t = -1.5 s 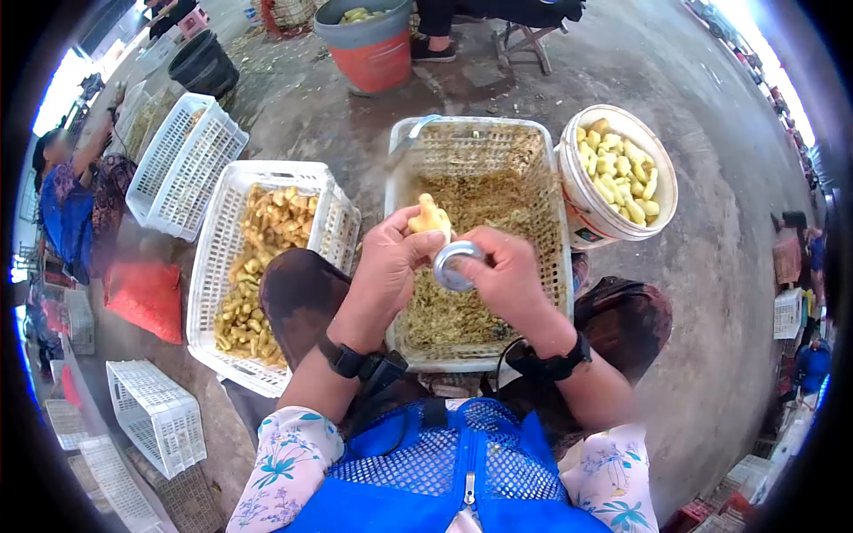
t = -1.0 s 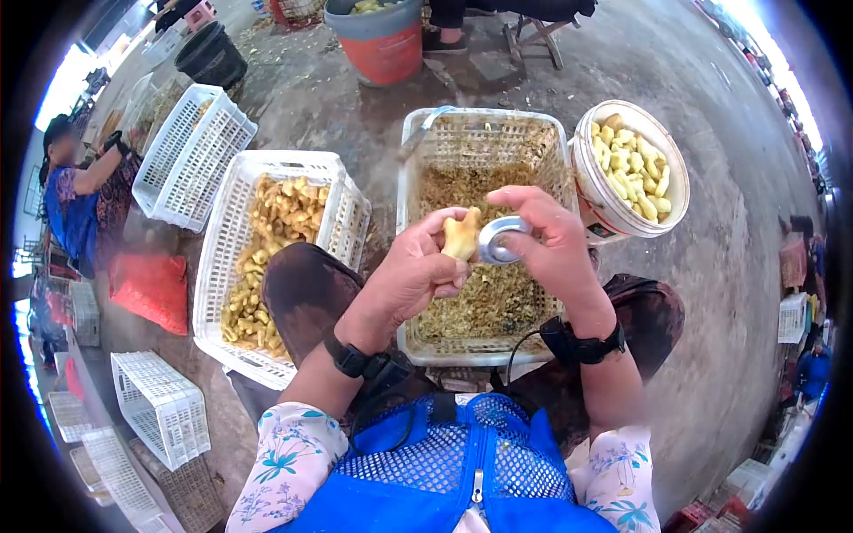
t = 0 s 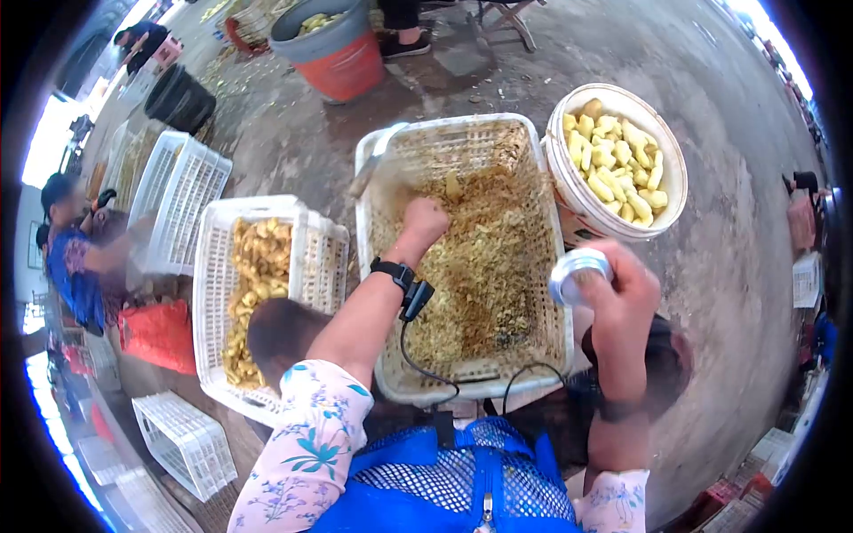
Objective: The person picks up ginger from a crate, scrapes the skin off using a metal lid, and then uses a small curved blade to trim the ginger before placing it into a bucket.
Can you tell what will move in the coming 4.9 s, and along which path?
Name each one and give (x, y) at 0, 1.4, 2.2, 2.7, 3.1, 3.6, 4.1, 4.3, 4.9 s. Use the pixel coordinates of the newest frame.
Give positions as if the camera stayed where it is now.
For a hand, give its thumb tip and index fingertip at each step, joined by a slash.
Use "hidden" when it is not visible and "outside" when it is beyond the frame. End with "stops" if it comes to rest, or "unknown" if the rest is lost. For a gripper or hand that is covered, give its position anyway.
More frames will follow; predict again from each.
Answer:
knobby ginger piece: (452, 187) (444, 310) (414, 296) (407, 306) (405, 304) (413, 298) (410, 295) (418, 299) (422, 295)
round metal lid: (580, 276) (481, 323) (444, 285) (456, 280) (480, 259) (463, 265) (440, 291) (497, 247) (458, 269)
left hand: (441, 216)/(440, 218) (446, 354)/(473, 314) (415, 325)/(426, 301) (396, 300)/(423, 294) (385, 287)/(414, 302) (404, 295)/(425, 296) (414, 327)/(425, 292) (417, 332)/(428, 301) (419, 321)/(429, 306)
right hand: (584, 272)/(585, 256) (476, 317)/(475, 304) (441, 278)/(439, 265) (453, 277)/(453, 263) (474, 261)/(477, 251) (474, 250)/(483, 245) (443, 282)/(441, 269) (490, 238)/(495, 231) (468, 256)/(478, 253)

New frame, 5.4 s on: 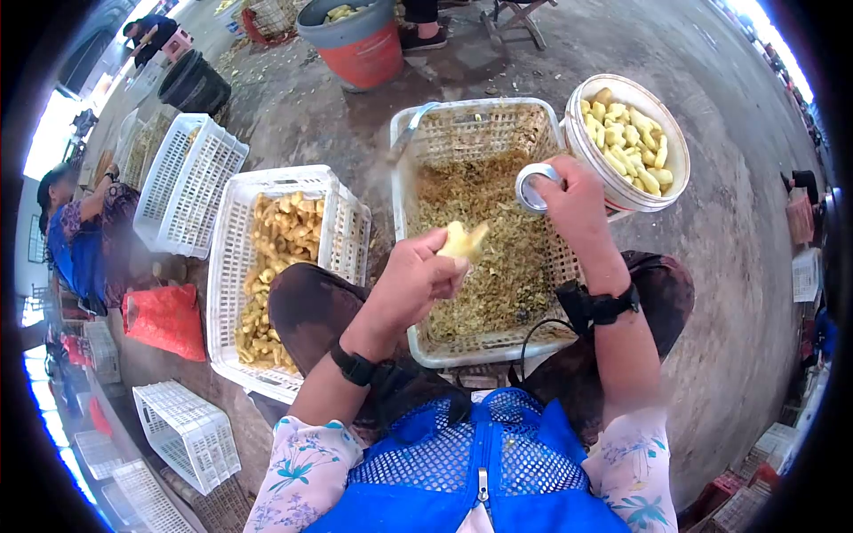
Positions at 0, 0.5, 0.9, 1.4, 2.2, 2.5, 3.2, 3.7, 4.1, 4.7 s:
round metal lid: (538, 187) (544, 186) (497, 232) (496, 232) (511, 226) (527, 209) (505, 218) (531, 205) (489, 228) (492, 237)
left hand: (465, 264)/(472, 253) (466, 260)/(473, 242) (463, 244)/(477, 242) (472, 276)/(483, 246) (462, 272)/(464, 234) (458, 276)/(462, 234) (461, 256)/(467, 235) (461, 252)/(471, 236) (456, 253)/(465, 219) (466, 258)/(474, 211)
right hand: (532, 184)/(536, 177) (544, 178)/(552, 178) (494, 226)/(487, 219) (493, 225)/(504, 229) (510, 218)/(509, 215) (525, 204)/(530, 206) (509, 213)/(512, 212) (524, 193)/(532, 200) (487, 226)/(486, 214) (489, 227)/(493, 224)

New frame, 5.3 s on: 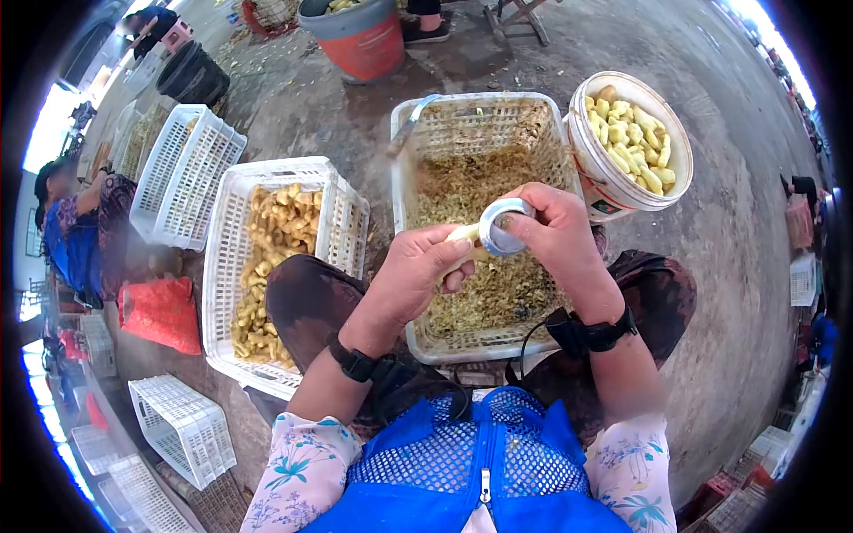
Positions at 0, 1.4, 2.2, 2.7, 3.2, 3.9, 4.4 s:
knobby ginger piece: (465, 236) (455, 229) (455, 248) (455, 247) (462, 244) (473, 296) (481, 280)
round metal lid: (507, 227) (490, 229) (500, 230) (487, 242) (496, 238) (498, 294) (557, 255)
left hand: (468, 242)/(482, 232) (439, 214)/(463, 212) (472, 265)/(480, 223) (466, 265)/(479, 222) (466, 258)/(488, 233) (490, 326)/(502, 313) (497, 299)/(492, 291)
right hand: (502, 221)/(507, 219) (493, 221)/(496, 215) (497, 225)/(506, 227) (487, 235)/(487, 224) (498, 228)/(498, 217) (502, 296)/(510, 288) (556, 258)/(558, 249)

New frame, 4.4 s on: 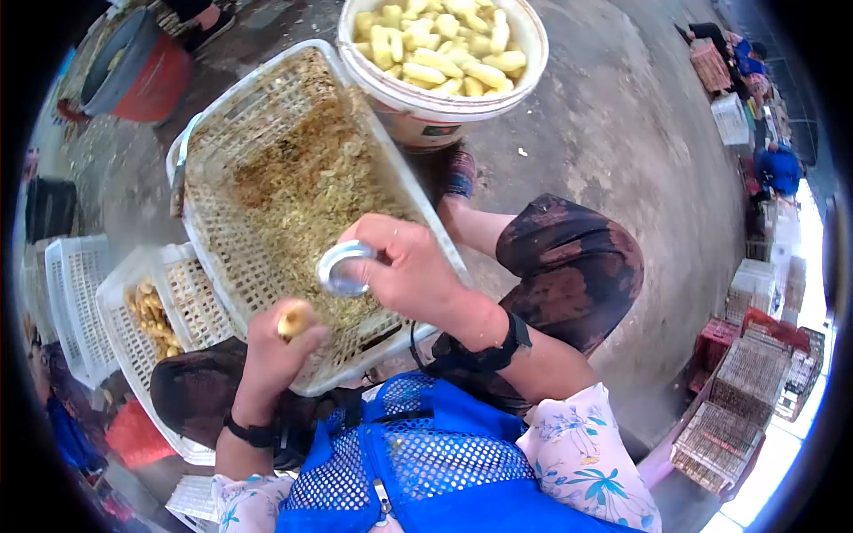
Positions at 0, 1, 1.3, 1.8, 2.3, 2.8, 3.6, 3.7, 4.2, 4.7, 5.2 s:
knobby ginger piece: (293, 321) (292, 346) (294, 358) (264, 350) (273, 352) (264, 348) (265, 366) (271, 361) (257, 362) (227, 359) (161, 324)
round metal lid: (348, 268) (290, 348) (273, 370) (275, 334) (243, 370) (251, 353) (271, 283) (249, 354) (285, 242) hidden hidden
left hand: (321, 332)/(311, 326) (303, 360)/(292, 328) (298, 369)/(292, 349) (288, 374)/(272, 337) (290, 366)/(284, 336) (287, 368)/(272, 335) (284, 391)/(279, 356) (290, 383)/(281, 342) (269, 375)/(249, 339) (245, 384)/(223, 338) (177, 343)/(146, 295)
right hand: (348, 271)/(346, 260) (297, 336)/(289, 323) (281, 349)/(279, 345) (274, 317)/(270, 301) (256, 347)/(252, 348) (264, 333)/(249, 321) (281, 268)/(284, 260) (264, 336)/(264, 328) (293, 224)/(307, 217) (304, 265)/(310, 256) (169, 187)/(173, 181)

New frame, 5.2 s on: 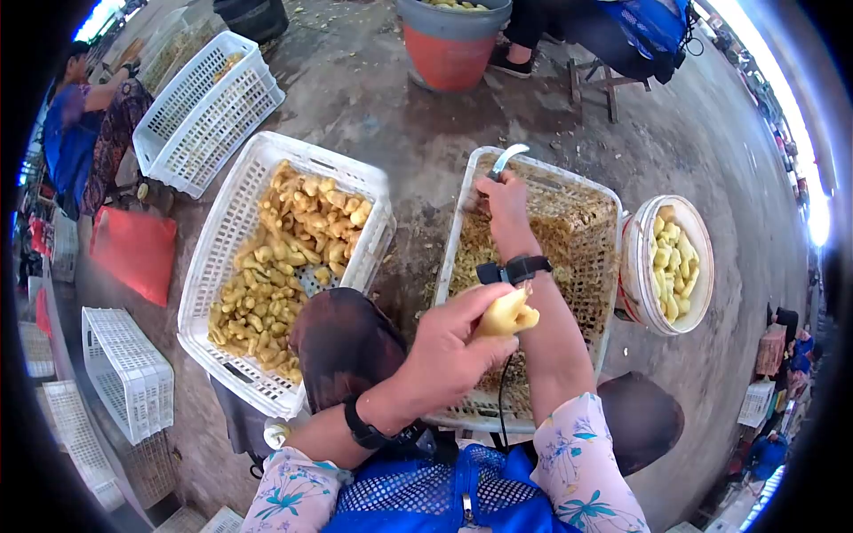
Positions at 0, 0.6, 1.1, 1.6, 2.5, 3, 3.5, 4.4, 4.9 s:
knobby ginger piece: (507, 314) (522, 333) (533, 388) (533, 406) (540, 395) (551, 391) (543, 407) stops
small curved knife: (496, 172) (585, 377) (566, 420) (556, 433) (556, 406) (575, 418) (557, 428) (567, 443) (559, 437)
left hand: (510, 342)/(517, 284) (515, 360)/(533, 322) (539, 372)/(545, 376) (540, 393)/(542, 397) (545, 369)/(555, 392) (546, 370)/(560, 373) (549, 386)/(559, 394) (542, 379)/(550, 385) (542, 384)/(552, 385)
right hand: (476, 178)/(476, 175) (582, 405)/(585, 366) (565, 429)/(567, 411) (553, 443)/(556, 424) (544, 417)/(541, 402) (578, 432)/(549, 418) (566, 434)/(528, 437) (569, 458)/(555, 441) (563, 447)/(533, 446)

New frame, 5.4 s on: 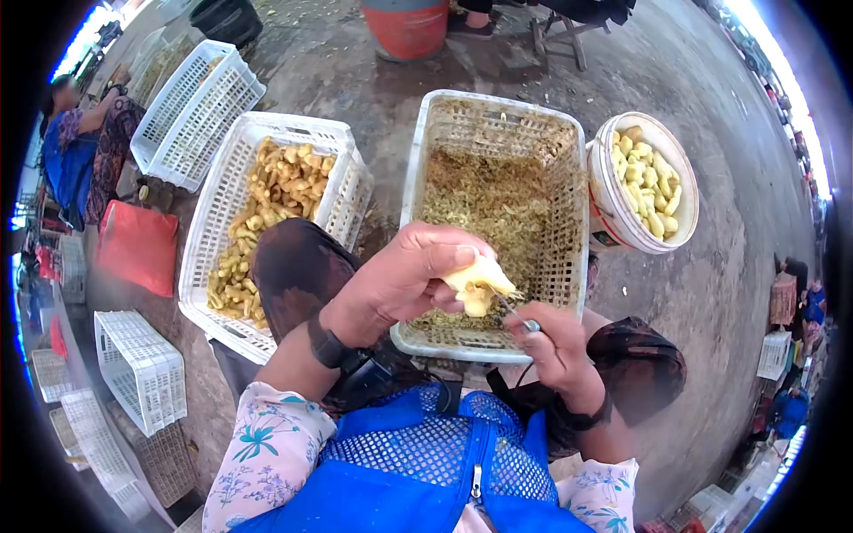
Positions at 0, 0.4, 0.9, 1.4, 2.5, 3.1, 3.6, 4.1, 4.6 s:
knobby ginger piece: (478, 280) (479, 287) (480, 306) (480, 277) (479, 254) (478, 259) (475, 252) (484, 245) (486, 242)
small curved knife: (524, 320) (518, 339) (509, 336) (515, 307) (526, 291) (511, 288) (511, 299) (508, 276) (508, 255)
left hand: (470, 246)/(492, 262) (475, 258)/(493, 275) (481, 277)/(492, 290) (475, 251)/(481, 270) (469, 222)/(497, 249) (467, 224)/(492, 248) (465, 218)/(492, 246) (464, 219)/(487, 236) (468, 214)/(497, 228)
right hand: (528, 334)/(512, 329) (524, 352)/(516, 335) (508, 346)/(510, 334) (515, 318)/(519, 306) (529, 303)/(502, 310) (517, 298)/(491, 312) (513, 311)/(507, 301) (504, 286)/(511, 268) (506, 263)/(516, 249)

